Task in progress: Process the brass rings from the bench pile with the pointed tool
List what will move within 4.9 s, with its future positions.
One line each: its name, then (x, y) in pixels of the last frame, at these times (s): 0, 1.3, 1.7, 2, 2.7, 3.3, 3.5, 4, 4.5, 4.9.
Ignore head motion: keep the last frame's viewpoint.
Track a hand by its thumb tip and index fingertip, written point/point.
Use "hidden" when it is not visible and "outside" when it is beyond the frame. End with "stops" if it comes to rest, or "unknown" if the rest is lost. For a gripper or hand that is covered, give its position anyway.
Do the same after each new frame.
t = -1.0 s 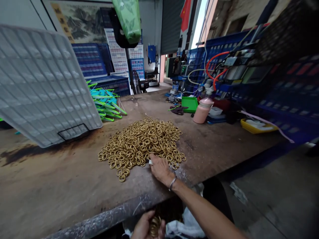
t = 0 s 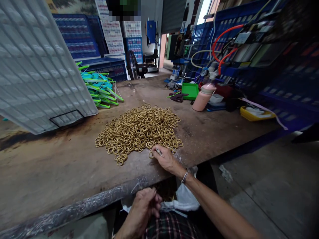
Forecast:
pointed tool with white handle: (159, 151) (154, 161) (152, 167) (149, 169) (148, 149) (155, 149) (155, 153) (152, 155) (150, 163) (148, 163)
brass ring: (152, 155) (146, 166) (146, 167) (145, 166) (144, 170) hidden hidden hidden hidden hidden
brass ring: hidden hidden hidden hidden hidden (148, 151) (145, 158) (146, 163) stops
left hand: (155, 186)/(157, 197) (147, 168)/(148, 171) (145, 167)/(145, 171) (145, 166)/(145, 171) (142, 166)/(143, 169) (141, 158)/(140, 157) (142, 158)/(144, 158) (145, 162)/(147, 167) (144, 161)/(146, 167) (145, 163)/(145, 171)
right hand: (153, 151)/(151, 154) (148, 164)/(147, 168) (152, 169)/(148, 169) (152, 173)/(147, 171) (150, 151)/(148, 148) (149, 150)/(149, 154) (147, 156)/(147, 159) (146, 157)/(148, 163) (150, 164)/(147, 167) (152, 164)/(147, 162)

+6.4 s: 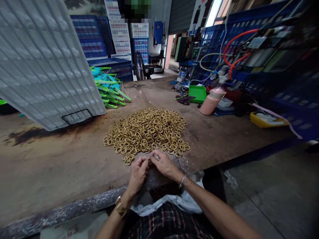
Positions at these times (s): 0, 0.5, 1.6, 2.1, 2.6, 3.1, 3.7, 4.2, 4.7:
pointed tool with white handle: (157, 156) (157, 155) (154, 164) (158, 157) (157, 162) (155, 159) (157, 161) (158, 160) (162, 150)
brass ring: (149, 159) (152, 161) (153, 168) (151, 164) (149, 166) (150, 170) (148, 170) (149, 172) (144, 172)
left hand: (150, 159)/(150, 162) (151, 162)/(152, 164) (153, 165)/(151, 171) (150, 165)/(150, 169) (150, 166)/(149, 168) (151, 169)/(150, 168) (150, 172)/(149, 172) (150, 173)/(149, 174) (147, 172)/(147, 168)
right hand: (152, 157)/(150, 159) (153, 157)/(154, 161) (158, 167)/(154, 163) (152, 161)/(153, 168) (152, 162)/(149, 163) (149, 162)/(148, 166) (149, 165)/(148, 170) (151, 163)/(151, 169) (163, 153)/(160, 150)

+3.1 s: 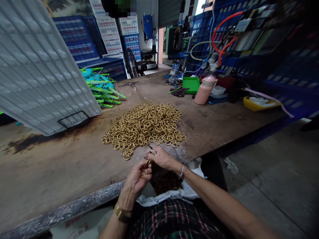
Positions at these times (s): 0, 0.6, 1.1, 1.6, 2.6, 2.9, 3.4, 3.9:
pointed tool with white handle: (153, 151) (154, 153) (155, 152) (159, 143) (153, 156) (154, 156) (155, 152) (155, 157)
left hand: (148, 160)/(148, 160) (149, 163)/(147, 163) (149, 165)/(148, 166) (145, 164)/(145, 161) (147, 154)/(147, 158) (148, 156)/(148, 160) stops
right hand: (147, 155)/(146, 159) (146, 157)/(146, 162) (148, 155)/(149, 161) (160, 145)/(157, 143) (151, 157)/(149, 155) (150, 157)/(149, 156) (150, 154)/(153, 160) (154, 158)/(152, 160)

